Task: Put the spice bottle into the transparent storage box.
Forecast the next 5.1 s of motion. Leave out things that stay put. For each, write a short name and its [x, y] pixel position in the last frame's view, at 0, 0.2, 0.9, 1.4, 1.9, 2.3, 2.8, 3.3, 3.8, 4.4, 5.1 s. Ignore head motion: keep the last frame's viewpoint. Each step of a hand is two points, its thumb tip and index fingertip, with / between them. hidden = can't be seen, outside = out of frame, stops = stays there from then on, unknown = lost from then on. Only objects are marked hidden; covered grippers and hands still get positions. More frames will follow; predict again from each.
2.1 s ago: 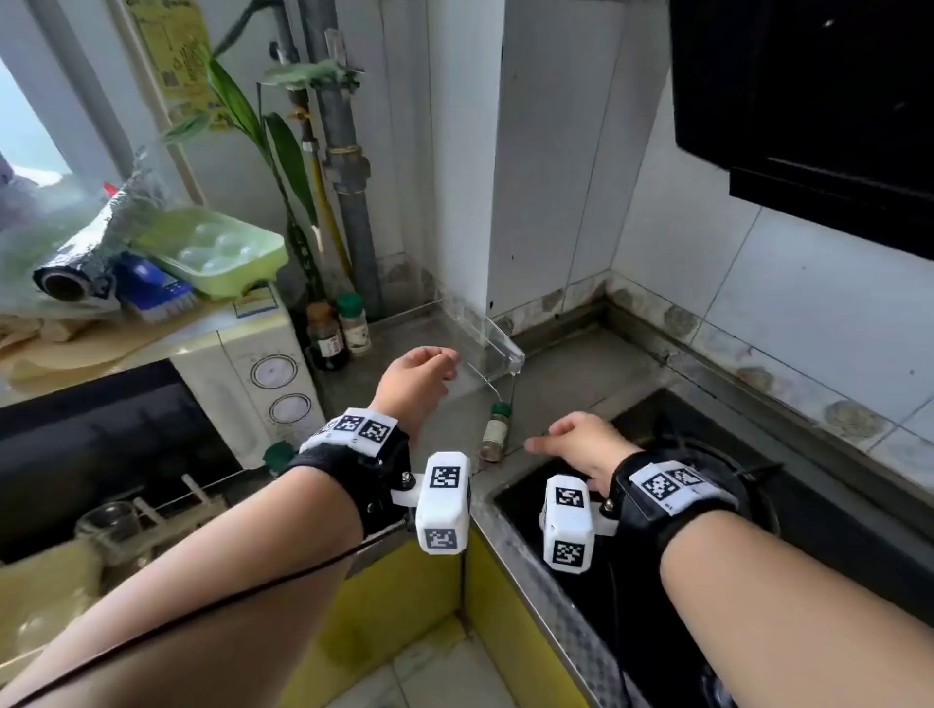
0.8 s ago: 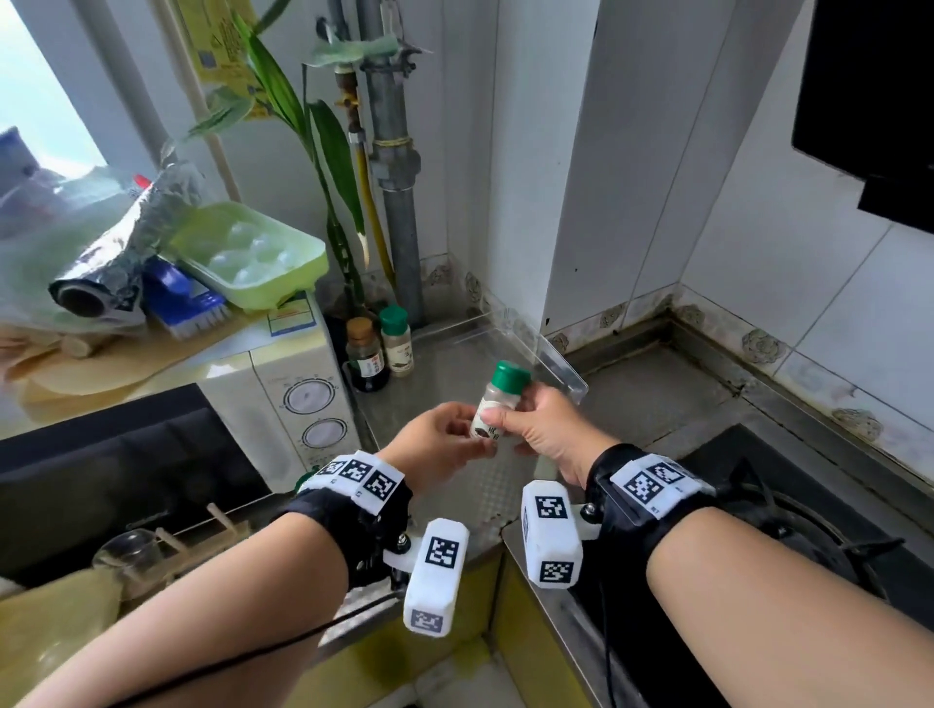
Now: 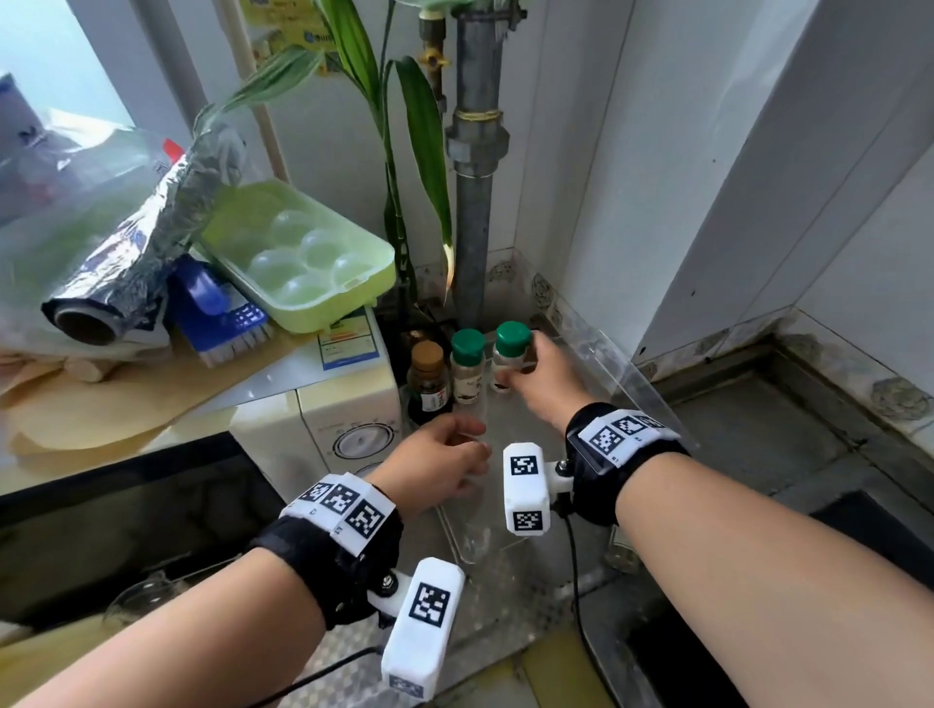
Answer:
green-capped spice bottle: [623, 550] [623, 550] [623, 550] [633, 522] [686, 520] [702, 492] [638, 469] [585, 393] [539, 347] [531, 348] [531, 348]
left hand: [486, 441]/[484, 428] [487, 441]/[487, 427] [617, 453]/[622, 446] [618, 497]/[625, 488] [629, 485]/[625, 488] [711, 454]/[676, 444] [639, 438]/[636, 412] [539, 379]/[533, 377] [490, 419]/[488, 408] [481, 431]/[487, 428] [384, 525]/[376, 494]
right hand: [497, 367]/[505, 343] [489, 369]/[497, 342] [731, 491]/[727, 466] [604, 530]/[618, 529] [661, 532]/[674, 524] [673, 524]/[716, 501] [627, 496]/[645, 458] [571, 416]/[591, 392] [522, 366]/[541, 344] [530, 374]/[553, 351] [520, 434]/[533, 417]

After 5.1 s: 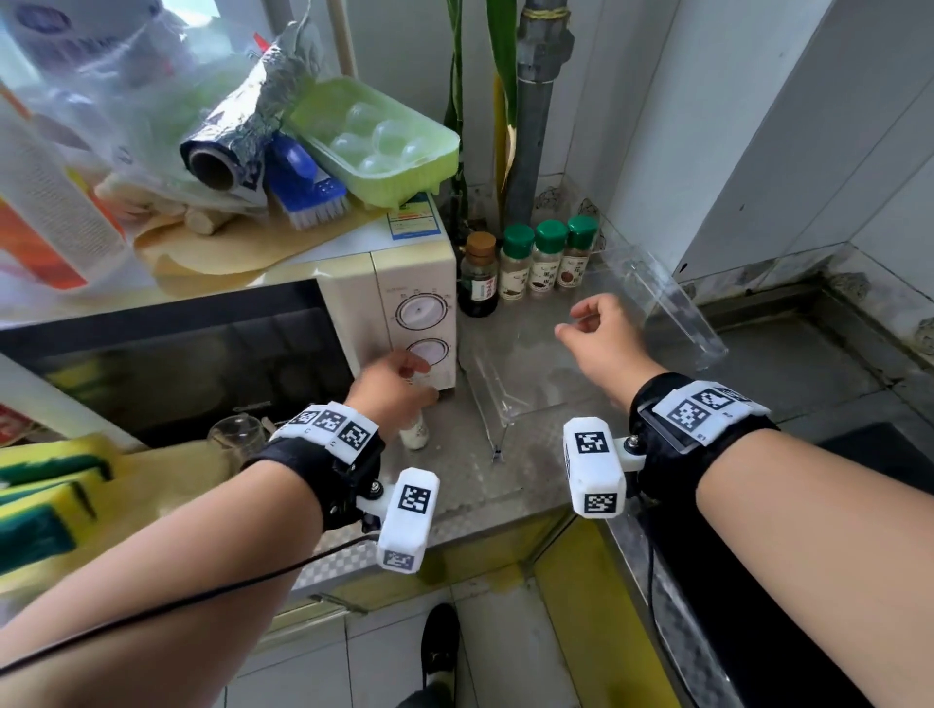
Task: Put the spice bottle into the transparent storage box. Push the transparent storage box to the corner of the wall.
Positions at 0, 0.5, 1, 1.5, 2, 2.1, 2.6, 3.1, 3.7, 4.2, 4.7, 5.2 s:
green-capped spice bottle: [413, 428] [414, 426] [456, 385] [535, 341] [653, 247] [649, 242] [622, 217] stops
transparent storage box: [566, 324] [566, 324] [566, 324] [566, 324] [566, 324] [566, 324] [566, 324] [566, 324] [566, 324] [567, 329] [557, 310] [545, 291]
left hand: [433, 390]/[426, 368] [420, 409]/[420, 382] [448, 323]/[461, 321] [506, 289]/[516, 274] [549, 297]/[556, 291] [550, 298]/[557, 293] [550, 302]/[554, 298] [547, 306]/[550, 300] [498, 356]/[471, 314] [501, 407]/[498, 415] [486, 376]/[520, 414] [479, 362]/[494, 360]
right hand: [560, 320]/[572, 309] [551, 332]/[562, 323] [483, 371]/[479, 363] [528, 374]/[521, 344] [608, 292]/[627, 270] [606, 288]/[622, 269] [587, 272]/[601, 258] [617, 277]/[626, 255] [703, 337]/[702, 312] [705, 359]/[706, 369] [685, 336]/[693, 344] [664, 316]/[679, 327]

